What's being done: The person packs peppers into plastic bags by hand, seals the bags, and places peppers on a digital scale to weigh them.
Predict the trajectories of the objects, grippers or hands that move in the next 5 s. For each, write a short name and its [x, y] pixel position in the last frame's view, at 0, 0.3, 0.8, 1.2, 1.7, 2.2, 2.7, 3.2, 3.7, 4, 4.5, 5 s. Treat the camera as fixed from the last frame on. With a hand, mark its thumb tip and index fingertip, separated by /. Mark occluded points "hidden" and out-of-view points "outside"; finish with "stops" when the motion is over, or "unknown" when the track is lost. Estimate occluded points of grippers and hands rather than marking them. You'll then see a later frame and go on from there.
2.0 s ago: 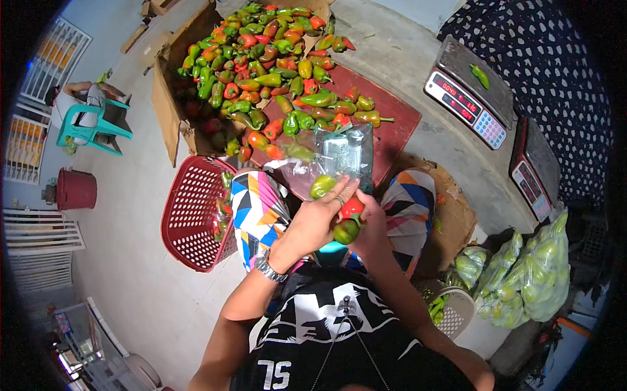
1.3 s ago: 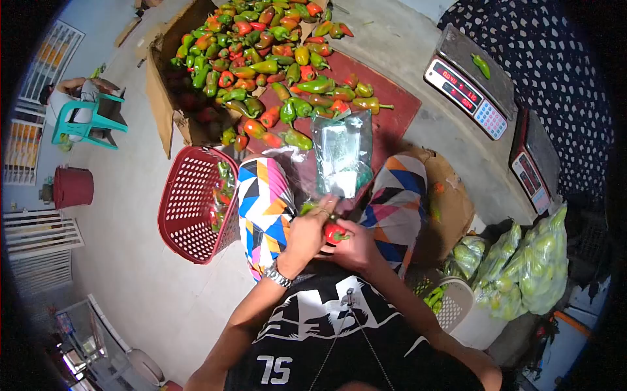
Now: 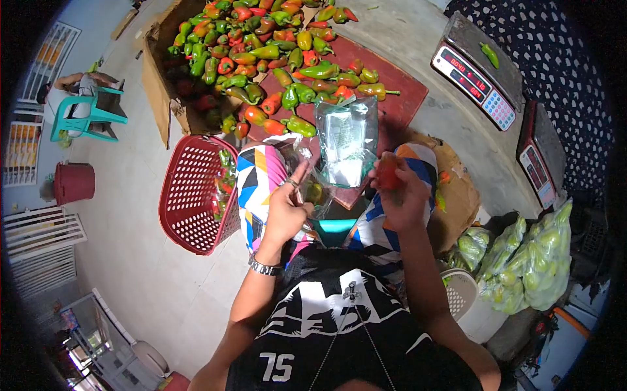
clear plastic bag: [308, 181] [304, 174] [278, 134] [306, 128] [301, 112] [306, 127] [277, 126] [274, 125] [264, 128] [266, 133] [278, 150] [280, 156]
red pepper: [388, 174] [368, 167] [318, 145] [331, 132] [310, 117] [309, 137] [281, 115] [281, 123] [282, 123] [279, 134] [286, 152] [288, 164]
yellow-green pepper: [312, 191] [308, 177] [303, 156] [298, 133] [297, 102] hidden hidden hidden hidden [266, 137] [270, 143] [274, 153]
left hand: [307, 208]/[305, 164] [296, 193]/[291, 146] [295, 174]/[308, 111] [286, 152]/[297, 98] [271, 123]/[269, 75] [283, 142]/[298, 87] [253, 139]/[250, 89] [252, 141]/[248, 102] [243, 143]/[235, 106] [244, 153]/[236, 116] [256, 172]/[248, 134] [267, 180]/[262, 139]
right hand: [400, 173]/[387, 154] [371, 174]/[367, 156] [314, 155]/[309, 141] [330, 136]/[330, 107] [342, 139]/[326, 126] [340, 151]/[330, 147] [409, 132]/[412, 126] [393, 132]/[395, 128] [388, 132]/[389, 129] [384, 131]/[386, 127] [387, 140]/[388, 137] [385, 140]/[387, 136]

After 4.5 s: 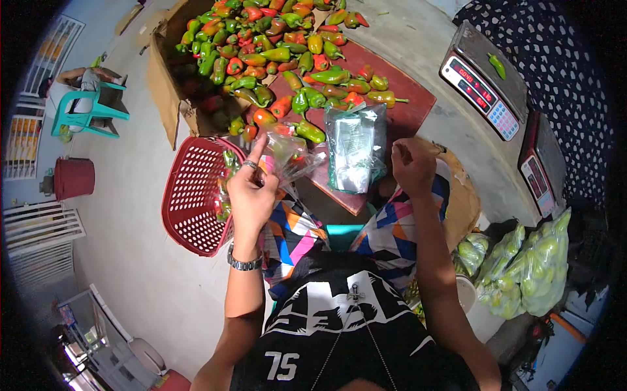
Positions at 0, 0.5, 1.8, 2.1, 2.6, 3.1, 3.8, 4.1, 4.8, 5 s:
clear plastic bag: [291, 156] [294, 163] [287, 165] [281, 161] [280, 150] [283, 141] [281, 138] [282, 137] [288, 135] [290, 131]
red pepper: [299, 159] [302, 171] [294, 167] [291, 168] [294, 158] [296, 148] [278, 120] [279, 121] [277, 115] [276, 113]
yellow-green pepper: [283, 150] [288, 160] [278, 160] [269, 162] [280, 147] [281, 139] [279, 136] [279, 135] [287, 134] [284, 131]
left hand: [269, 178]/[261, 139] [280, 186]/[276, 146] [266, 187]/[262, 143] [263, 177]/[257, 135] [254, 168]/[252, 132] [266, 158]/[267, 129] [268, 155]/[270, 126] [269, 154]/[272, 126] [274, 152]/[273, 121] [284, 153]/[282, 117]
right hand: [397, 149]/[398, 146] [395, 149]/[397, 145] [399, 145]/[401, 140] [392, 145]/[393, 141] [300, 205]/[298, 205] [304, 186]/[315, 175] [307, 206]/[316, 197] [306, 207]/[314, 199] [299, 205]/[301, 197] [306, 214]/[302, 206]

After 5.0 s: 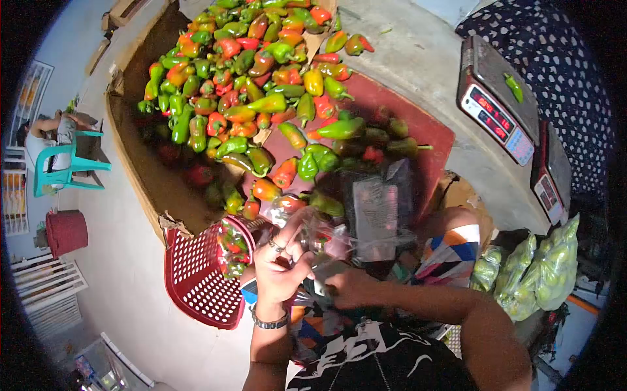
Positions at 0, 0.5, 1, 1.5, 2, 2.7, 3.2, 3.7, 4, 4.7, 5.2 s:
clear plastic bag: [312, 230] [313, 226] [309, 227] [334, 262] [333, 282] [346, 299] [351, 290] [369, 301] [372, 283] [362, 270] [366, 313]
red pepper: [289, 206] [290, 201] [286, 206] [358, 271] hidden hidden [353, 303] [370, 308] [366, 288] [373, 299] [377, 305]
yellow-green pepper: [302, 226] [293, 223] [303, 241] [315, 261] [328, 283] [338, 301] [345, 312] [348, 303] [349, 298] [353, 287] [378, 326]
dark green pepper: [330, 290] [532, 74] [507, 81] [452, 289] [390, 316] [344, 300] hidden hidden hidden hidden [340, 329]
long green pepper: [513, 88] [513, 88] [504, 137] [439, 269] [391, 321] [346, 304] hidden hidden hidden [338, 288] [354, 334]
left hand: [308, 257]/[298, 213] [323, 261]/[329, 214] [327, 264]/[318, 201] [336, 295]/[333, 235] [355, 316]/[357, 284] [331, 309]/[318, 265] [322, 281]/[319, 277] [298, 293]/[285, 305] [320, 320]/[307, 332] [330, 303]/[303, 255] [381, 300]/[387, 282]
right hand: [334, 298]/[327, 287] [527, 78]/[532, 67] [505, 84]/[508, 71] [471, 263]/[420, 239] [379, 287]/[353, 284] [364, 310]/[358, 268] [392, 275]/[380, 279] [433, 275]/[435, 269] [394, 284]/[419, 233] [354, 256]/[342, 249] [351, 241]/[342, 247]

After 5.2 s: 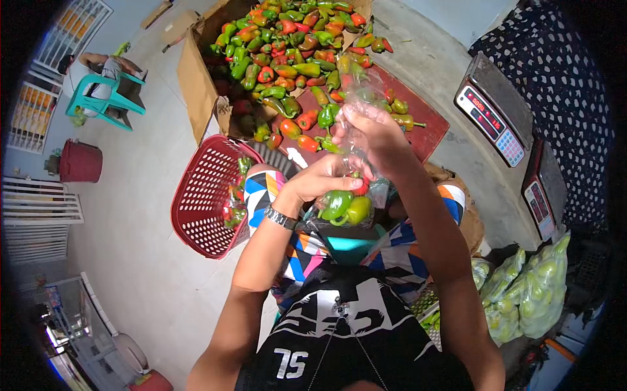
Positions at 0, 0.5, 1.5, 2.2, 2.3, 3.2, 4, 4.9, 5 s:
clear plastic bag: [350, 191] [350, 196] [325, 224] [335, 235] [341, 250] [450, 183] [374, 140] [436, 206] [352, 197]
red pepper: [360, 185] [356, 191] [333, 213] [336, 220] [343, 234] [427, 178] [369, 131] [414, 193] [364, 177]
yellow-green pepper: [359, 209] [356, 217] [336, 232] [351, 232] [356, 253] hidden [383, 138] [363, 210] [361, 218]
dark green pepper: [326, 203] hidden hidden [321, 238] hidden hidden hidden hidden hidden
long green pepper: [337, 205] [333, 206] [315, 232] [330, 246] [330, 256] [464, 183] hidden [459, 200] [329, 194]
left hand: [363, 185]/[370, 179] [358, 169]/[360, 186] [340, 202]/[341, 214] [319, 215]/[327, 220] [319, 218]/[332, 225] [408, 167]/[409, 168] [355, 121]/[350, 128] [405, 157]/[406, 158] [393, 158]/[391, 158]
right hand: [345, 107]/[340, 118] [378, 79]/[376, 110] [378, 204]/[381, 201] [383, 195]/[387, 215] [382, 190]/[386, 209] [367, 200]/[360, 224] [374, 151]/[362, 168] [406, 182]/[390, 186] [375, 172]/[365, 170]

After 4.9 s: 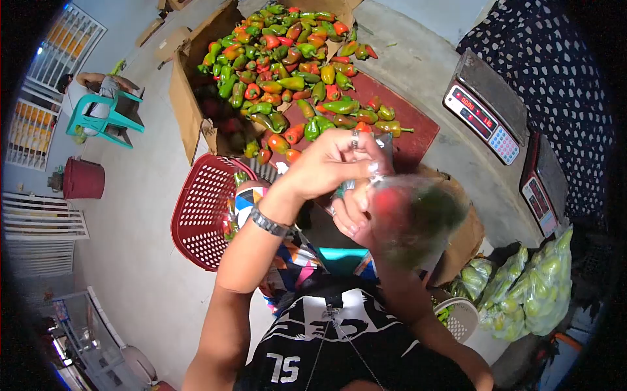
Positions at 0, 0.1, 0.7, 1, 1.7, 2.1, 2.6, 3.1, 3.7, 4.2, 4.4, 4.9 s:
clear plastic bag: [411, 217] [330, 211] [354, 210] [352, 190] [386, 168] [326, 237] [348, 222] [347, 215] [351, 212] [351, 208] [356, 186] [356, 184]
red pepper: [388, 205] [341, 191] [343, 192] [345, 192] [373, 190] [347, 230] [341, 223] [337, 218] hidden hidden hidden hidden
yellow-green pepper: [341, 224] [339, 231] [341, 215] [339, 223] [336, 241] [334, 252] [337, 227] hidden hidden hidden hidden hidden
long green pepper: [436, 210] [307, 210] [366, 216] [368, 170] [386, 149] [305, 244] [352, 226] [349, 220] [353, 216] [358, 184] [360, 171] [357, 171]
left hand: [376, 170]/[378, 171] [366, 171]/[364, 171] [355, 170]/[362, 167] [344, 175]/[348, 173] [344, 180]/[347, 180] [353, 220]/[356, 215] [352, 201]/[354, 196] [344, 205]/[347, 200] [350, 203]/[355, 195] [343, 196]/[346, 192] [345, 190]/[346, 184] [349, 187]/[352, 181]
right hand: [381, 194]/[363, 199] [354, 184]/[344, 183] [373, 175]/[374, 172] [359, 188]/[360, 184] [350, 189]/[344, 198] [356, 211]/[352, 206] [363, 190]/[366, 201] [361, 212]/[352, 195] [359, 205]/[364, 206] [352, 208]/[357, 200] [351, 196]/[355, 185] [352, 192]/[361, 183]

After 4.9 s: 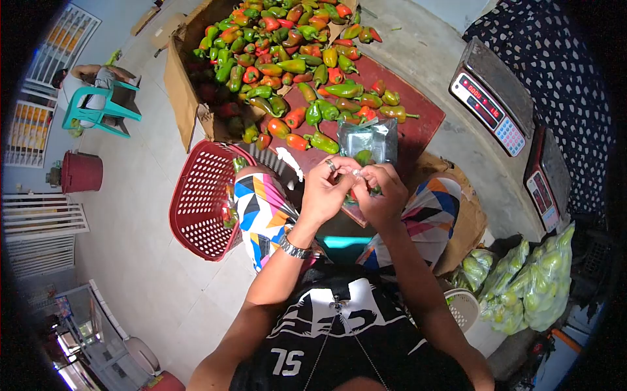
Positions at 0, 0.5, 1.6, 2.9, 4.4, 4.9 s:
clear plastic bag: [361, 171] [358, 175] [351, 169] [351, 180] [345, 225] [327, 216]
red pepper: hidden [358, 195] hidden [358, 186] [337, 216] [315, 206]
yellow-green pepper: hidden hidden hidden hidden [329, 239] [316, 232]
dark green pepper: hidden hidden hidden hidden [365, 233] [346, 219]
left hand: [354, 175]/[357, 167] [353, 182]/[355, 176] [348, 178]/[351, 175] [356, 182]/[357, 170] [345, 202]/[360, 195] [298, 215]/[325, 195]
right hand: [357, 179]/[366, 170] [362, 178]/[364, 173] [354, 183]/[360, 178] [362, 174]/[361, 176] [358, 170]/[362, 168] [387, 154]/[384, 159]

